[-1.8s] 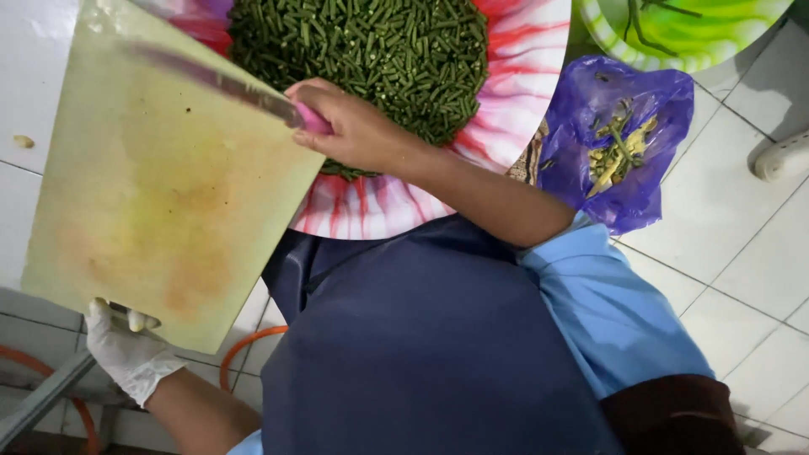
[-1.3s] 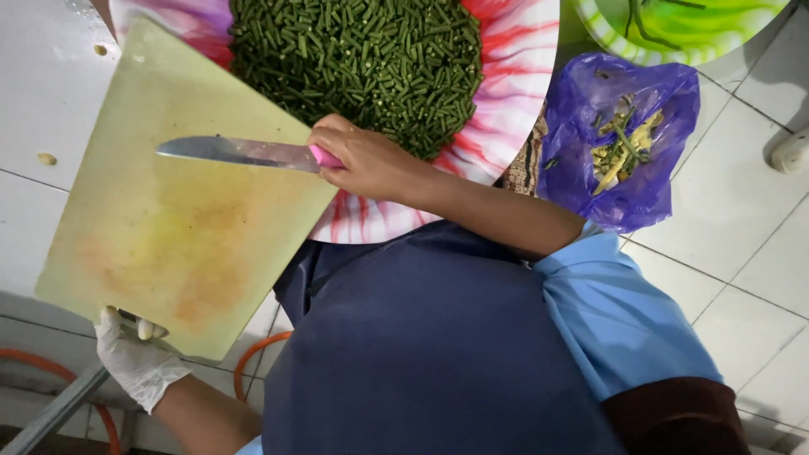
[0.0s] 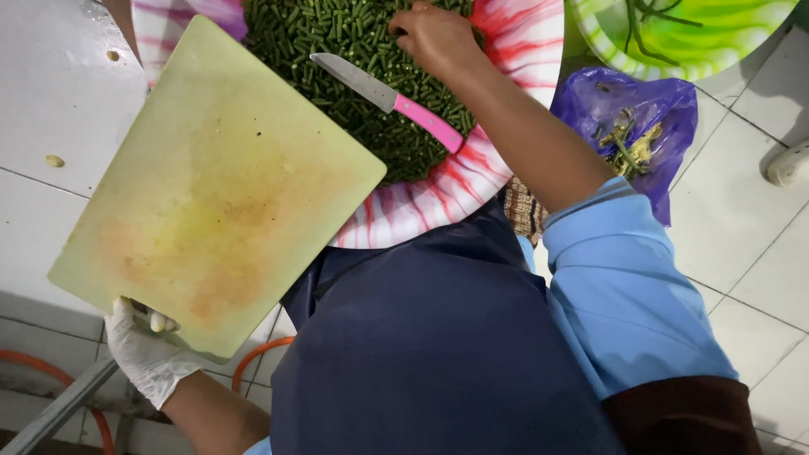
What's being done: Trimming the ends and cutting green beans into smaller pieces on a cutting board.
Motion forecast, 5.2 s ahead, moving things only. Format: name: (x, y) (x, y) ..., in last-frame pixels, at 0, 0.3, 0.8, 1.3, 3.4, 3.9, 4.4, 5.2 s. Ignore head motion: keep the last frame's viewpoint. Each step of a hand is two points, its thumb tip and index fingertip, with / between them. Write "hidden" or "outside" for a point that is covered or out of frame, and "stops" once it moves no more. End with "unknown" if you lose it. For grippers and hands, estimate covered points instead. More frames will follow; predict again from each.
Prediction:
pale green cutting board: (215, 196) (217, 196) (220, 196) (225, 196) hidden hidden (283, 122) (297, 97)
bunch of long green beans: (640, 23) (640, 23) (640, 23) (640, 23) outside (598, 10) outside (329, 126)
small bean scrap: hidden (402, 38) (419, 80) hidden hidden hidden hidden hidden
left hand: (124, 303)/(120, 296) (126, 303)/(116, 284) (128, 305)/(138, 313) (129, 304)/(136, 307) unknown
right hand: (403, 38)/(392, 26) (399, 41)/(400, 38) (425, 98)/(415, 78) (414, 94)/(416, 48) (614, 21)/(629, 5) (595, 31)/(599, 35) (636, 23)/(644, 22) (365, 153)/(361, 137)

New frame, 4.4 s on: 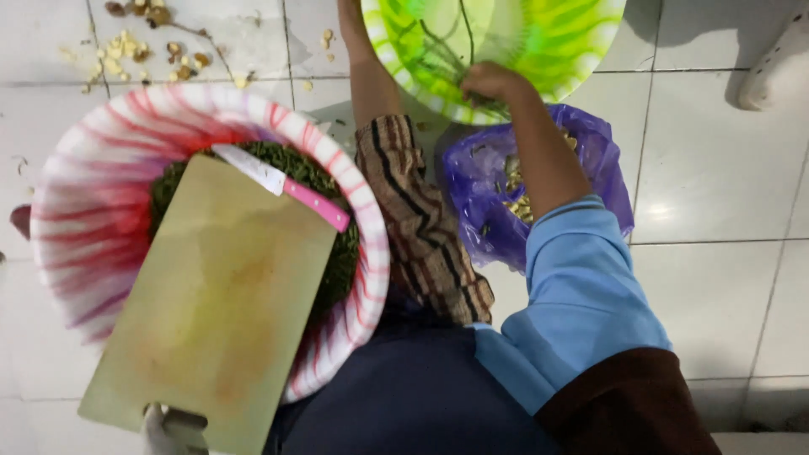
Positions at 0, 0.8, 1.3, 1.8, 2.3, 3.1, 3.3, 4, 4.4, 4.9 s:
bunch of long green beans: (460, 70) (175, 383) (160, 400) (175, 435) (204, 421) (189, 441) (178, 454) outside outside outside
left hand: (153, 407)/(195, 417) (251, 384)/(230, 357) (202, 340)/(203, 326) (245, 375)/(250, 376) (251, 374)/(252, 365) (214, 403)/(193, 389) (220, 388)/(206, 374) (64, 403)/(46, 393) (109, 368)/(45, 371) (110, 382)/(58, 378)
right hand: (465, 91)/(471, 88) (239, 353)/(234, 339) (255, 396)/(228, 375) (195, 406)/(182, 364) (187, 396)/(193, 365) (236, 381)/(230, 356) (201, 422)/(186, 372) (226, 314)/(211, 289) (253, 300)/(239, 294) (254, 312)/(243, 311)

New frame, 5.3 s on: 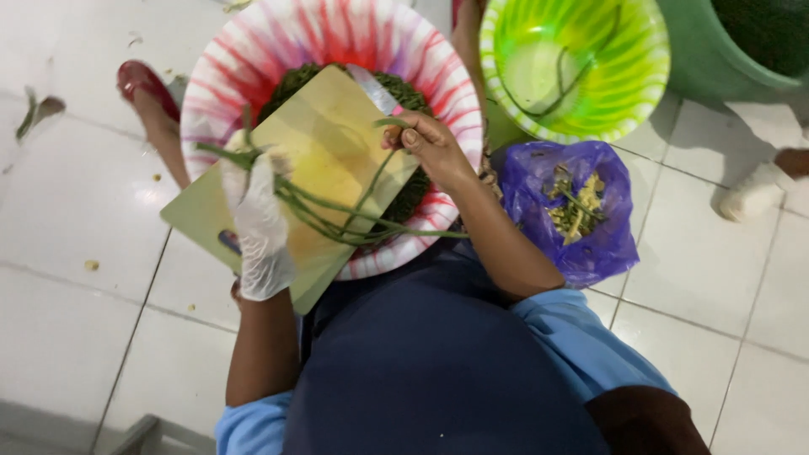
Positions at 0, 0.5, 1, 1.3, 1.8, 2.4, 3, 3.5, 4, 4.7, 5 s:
knife with pink handle: (386, 106) (386, 106) (386, 106) (386, 106) (386, 106) (389, 117) (390, 134) (347, 176) (362, 139) (375, 160) (384, 136)
bunch of long green beans: (303, 205) (331, 191) (331, 191) (329, 189) (315, 208) (307, 223) (318, 215) (344, 201) (353, 191) stops
left hand: (264, 156)/(244, 133) (320, 169)/(315, 153) (338, 181)/(329, 156) (324, 175)/(315, 146) (273, 163)/(214, 154) (245, 177)/(246, 152) (304, 190)/(315, 176) (349, 202)/(353, 195) (362, 202)/(370, 200) (350, 199)/(357, 191) (352, 197)/(360, 198)
right hand: (406, 129)/(391, 129) (343, 181)/(335, 159) (344, 189)/(332, 170) (344, 178)/(342, 155) (328, 176)/(320, 149) (390, 128)/(388, 108) (387, 155)/(377, 101) (358, 194)/(352, 164) (374, 158)/(360, 154) (388, 172)/(364, 136) (395, 147)/(381, 147)

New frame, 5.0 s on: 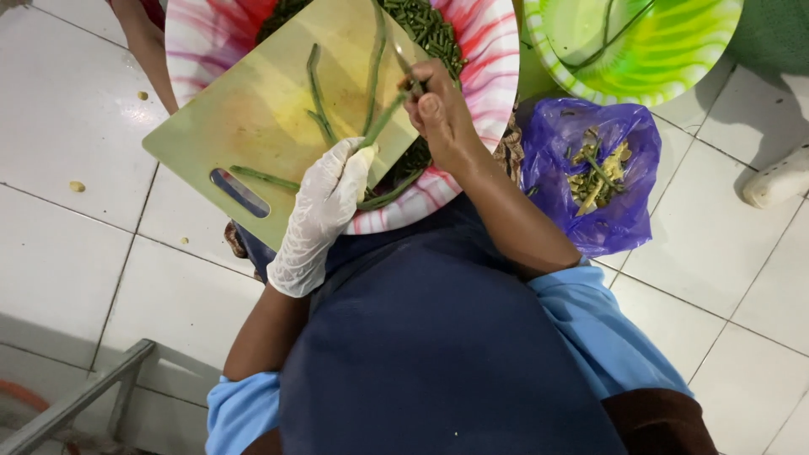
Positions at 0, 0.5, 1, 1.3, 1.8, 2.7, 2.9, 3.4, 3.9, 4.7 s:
knife with pink handle: (412, 81) (402, 99) (388, 106) (412, 87) (403, 66) (373, 102) (409, 74) (375, 111) (378, 106) (409, 64)
left hand: (366, 152)/(375, 153) (377, 163)/(380, 153) (366, 159)/(361, 136) (358, 156)/(357, 137) (362, 148)/(365, 137) (358, 150)/(358, 134) (353, 150)/(359, 159) (363, 146)/(366, 140) (364, 150)/(368, 135) (353, 158)/(358, 149)
right hand: (425, 97)/(405, 92) (417, 112)/(404, 97) (401, 124)/(382, 91) (422, 115)/(397, 71) (412, 90)/(403, 83) (395, 121)/(381, 103) (418, 109)/(393, 69) (400, 122)/(382, 81) (397, 120)/(384, 87) (418, 94)/(404, 81)

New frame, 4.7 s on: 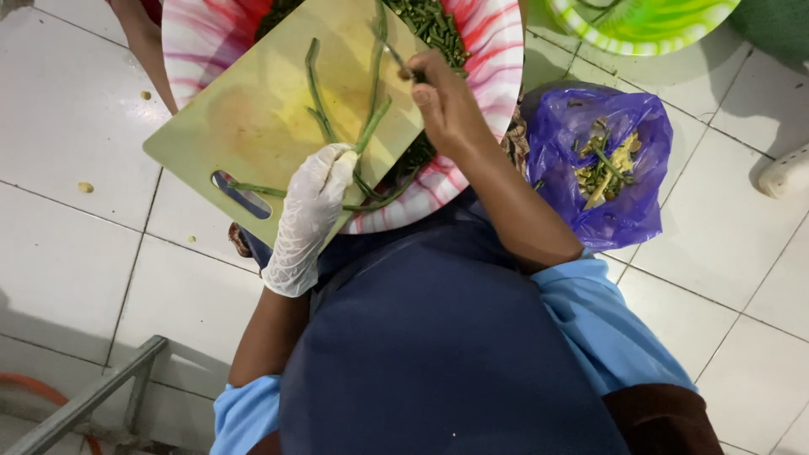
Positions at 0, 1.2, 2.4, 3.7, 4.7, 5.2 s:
knife with pink handle: (404, 66) (359, 126) (386, 106) (387, 122) (401, 96) (385, 100)
bunch of long green beans: (362, 143) (354, 158) (366, 144) (352, 147) (379, 136) (377, 134)
left hand: (351, 160)/(356, 150) (350, 145)/(351, 142) (367, 142)/(365, 141) (336, 117)/(332, 108) (374, 152)/(372, 136) (372, 149)/(372, 138)
right hand: (415, 95)/(401, 80) (383, 132)/(370, 94) (396, 129)/(378, 103) (402, 141)/(390, 74) (420, 122)/(410, 99) (408, 111)/(401, 94)

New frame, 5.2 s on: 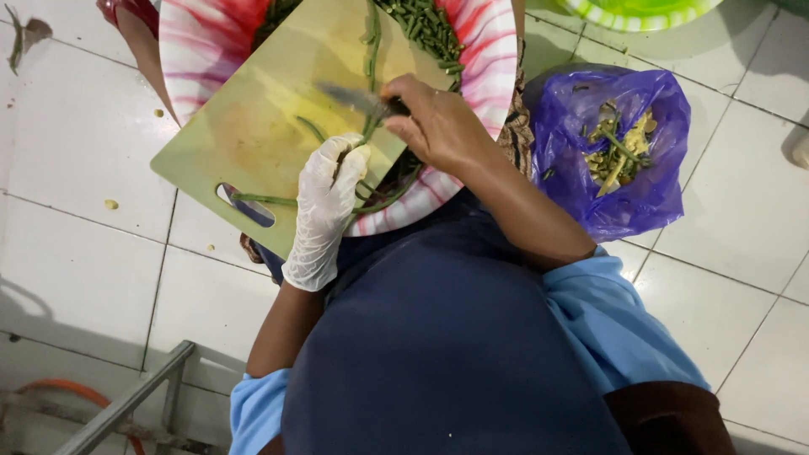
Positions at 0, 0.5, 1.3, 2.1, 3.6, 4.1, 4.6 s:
knife with pink handle: (369, 102) (394, 76) (378, 95) (368, 107) (372, 114) (380, 103) (357, 133)
bunch of long green beans: (365, 136) (374, 142) (373, 137) (370, 138) (367, 140) (364, 138) (361, 154)
right hand: (392, 112)/(387, 95) (413, 98)/(402, 85) (398, 105)/(395, 93) (388, 118)/(385, 99) (395, 129)/(376, 91) (398, 123)/(377, 90) (382, 140)/(367, 105)

